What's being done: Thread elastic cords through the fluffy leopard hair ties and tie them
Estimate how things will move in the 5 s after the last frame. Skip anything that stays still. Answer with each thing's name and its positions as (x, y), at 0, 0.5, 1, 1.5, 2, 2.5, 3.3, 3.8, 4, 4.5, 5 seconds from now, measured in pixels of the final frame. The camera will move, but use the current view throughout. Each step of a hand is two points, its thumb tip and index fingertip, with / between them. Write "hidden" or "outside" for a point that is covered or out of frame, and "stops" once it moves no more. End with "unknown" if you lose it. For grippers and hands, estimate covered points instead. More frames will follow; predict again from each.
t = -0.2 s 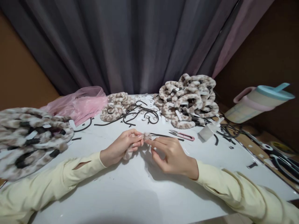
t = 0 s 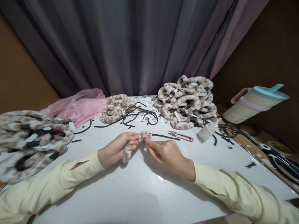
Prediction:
fluffy leopard hair tie: (136, 144) (140, 143) (148, 137) (146, 138) (135, 143) (135, 144) (137, 145) (136, 139) (141, 132) (141, 131) (137, 144)
black elastic cord: (160, 136) (161, 135) (145, 137) (144, 146) (149, 148) (158, 159) (149, 151) (145, 141) (146, 130) (145, 129) (142, 136)
left hand: (141, 138)/(140, 139) (145, 137)/(141, 141) (142, 142)/(143, 138) (139, 144)/(142, 148) (140, 150)/(144, 156) (145, 158)/(152, 158) (144, 165)/(151, 165) (139, 157)/(151, 159) (138, 147)/(149, 144) (141, 144)/(142, 147) (141, 128)/(135, 135)
right hand: (149, 147)/(144, 143) (145, 141)/(148, 151) (145, 143)/(149, 149) (147, 147)/(149, 156) (158, 146)/(153, 149) (152, 149)/(152, 151) (160, 160)/(155, 158) (148, 151)/(147, 151) (151, 138)/(147, 144) (155, 139)/(148, 144) (156, 142)/(141, 128)

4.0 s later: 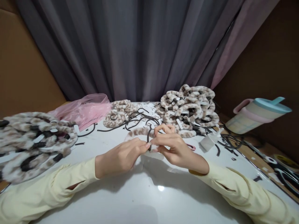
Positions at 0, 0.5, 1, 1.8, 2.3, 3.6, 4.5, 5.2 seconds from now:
fluffy leopard hair tie: (144, 138) (144, 137) (140, 151) (136, 151) (142, 143) (145, 150) (138, 152) (145, 146)
black elastic cord: (149, 137) (148, 136) (144, 142) (140, 142) (142, 155) (152, 149) (144, 160) (147, 147)
left hand: (141, 153)/(152, 151) (144, 150)/(145, 154) (144, 134)/(137, 141) (142, 132)/(133, 140) (137, 139)/(136, 145) (143, 142)/(142, 147) (147, 178)/(141, 179) (145, 163)/(153, 155)
right hand: (154, 145)/(150, 150) (157, 146)/(151, 150) (158, 149)/(144, 135) (138, 145)/(138, 151) (138, 147)/(141, 160) (154, 141)/(148, 148) (154, 173)/(146, 164) (154, 153)/(150, 163)

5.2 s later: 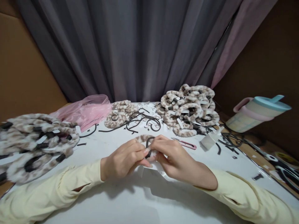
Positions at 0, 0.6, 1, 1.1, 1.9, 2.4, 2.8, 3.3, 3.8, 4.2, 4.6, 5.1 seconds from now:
fluffy leopard hair tie: (147, 145) (149, 143) (148, 150) (147, 147) (146, 141) (148, 134) (148, 137) (152, 135) (155, 141) (154, 141) (159, 134) (152, 131)
black elastic cord: (149, 146) (148, 146) (146, 144) (146, 142) (146, 133) (151, 146) (150, 142) (151, 131) (154, 135) (154, 134) (157, 130) (151, 125)
left hand: (147, 161)/(155, 154) (151, 160)/(151, 151) (145, 153)/(146, 149) (145, 145)/(142, 148) (150, 119)/(142, 129) (149, 124)/(144, 130) (149, 125)/(145, 132) (152, 126)/(149, 129) (156, 129)/(152, 136) (157, 130)/(152, 135) (154, 133)/(154, 137) (152, 117)/(147, 125)
right hand: (156, 152)/(153, 161) (157, 150)/(150, 157) (151, 148)/(145, 151) (152, 146)/(146, 150) (148, 140)/(142, 133) (148, 134)/(155, 147) (150, 138)/(150, 146) (165, 130)/(153, 132) (160, 127)/(158, 135) (160, 128)/(155, 130) (163, 153)/(157, 141) (153, 135)/(147, 133)

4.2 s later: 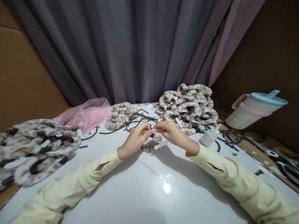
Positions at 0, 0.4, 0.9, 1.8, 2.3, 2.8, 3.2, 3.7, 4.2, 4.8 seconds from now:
fluffy leopard hair tie: (152, 141) (156, 133) (149, 131) (154, 132) (152, 131) (142, 136) (149, 141) (145, 141) (141, 141) (146, 145)
black elastic cord: (152, 134) (154, 130) (148, 125) (149, 139) (143, 149) (147, 139) (147, 141) (149, 142) (144, 136) (148, 141)
left hand: (154, 130)/(150, 135) (150, 133)/(151, 137) (148, 118)/(144, 125) (150, 129)/(150, 128) (148, 129)/(148, 134) (147, 133)/(144, 140) (146, 135)/(144, 142) (149, 139)/(145, 145) (144, 132)/(140, 140) (150, 134)/(144, 143)
right hand: (158, 128)/(153, 130) (161, 152)/(155, 141) (150, 135)/(145, 133) (148, 132)/(154, 152) (145, 134)/(150, 147) (155, 142)/(148, 139) (156, 139)/(151, 143) (152, 138)/(149, 140) (149, 148)/(146, 142) (150, 144)/(149, 148)

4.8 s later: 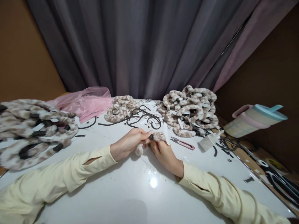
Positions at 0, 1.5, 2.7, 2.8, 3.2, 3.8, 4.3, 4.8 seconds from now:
fluffy leopard hair tie: (149, 141) (156, 139) (152, 158) (152, 159) (154, 163) (157, 164) stops
black elastic cord: (151, 138) (151, 143) (154, 143) (154, 145) (155, 151) (157, 151) (156, 146) (156, 151)
left hand: (155, 131)/(147, 139) (151, 141)/(151, 143) (151, 143)/(150, 145) (151, 145)/(150, 148) (153, 153)/(149, 154) (155, 155)/(151, 156) (153, 155)/(152, 156) (152, 157)/(151, 160)
right hand: (152, 141)/(150, 145) (148, 140)/(153, 158) (158, 142)/(157, 145) (157, 141)/(155, 145) (151, 146)/(154, 149) (151, 144)/(153, 142) (154, 153)/(156, 157) (153, 155)/(154, 156)

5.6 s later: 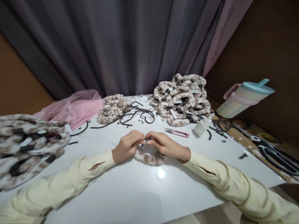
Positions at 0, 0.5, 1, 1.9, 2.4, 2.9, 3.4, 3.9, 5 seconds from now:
fluffy leopard hair tie: (150, 154) (148, 153) (148, 155) (146, 152) (148, 153) (149, 155) (153, 158) (153, 163) (155, 163)
black elastic cord: (147, 140) (146, 143) (146, 142) (145, 137) (146, 135) (146, 137) (150, 140) (153, 147) (158, 155)
left hand: (140, 139)/(145, 144) (145, 138)/(144, 140) (146, 136)/(144, 139) (146, 133)/(142, 136) (147, 133)/(144, 138) (146, 134)/(144, 139) (148, 140)/(146, 142) (146, 146)/(149, 148) (150, 168)/(147, 162)
right hand: (147, 142)/(145, 142) (150, 139)/(146, 141) (147, 138)/(144, 139) (149, 142)/(146, 137) (152, 138)/(148, 145) (153, 138)/(148, 145) (147, 136)/(149, 138) (148, 143)/(149, 144) (154, 155)/(155, 154)

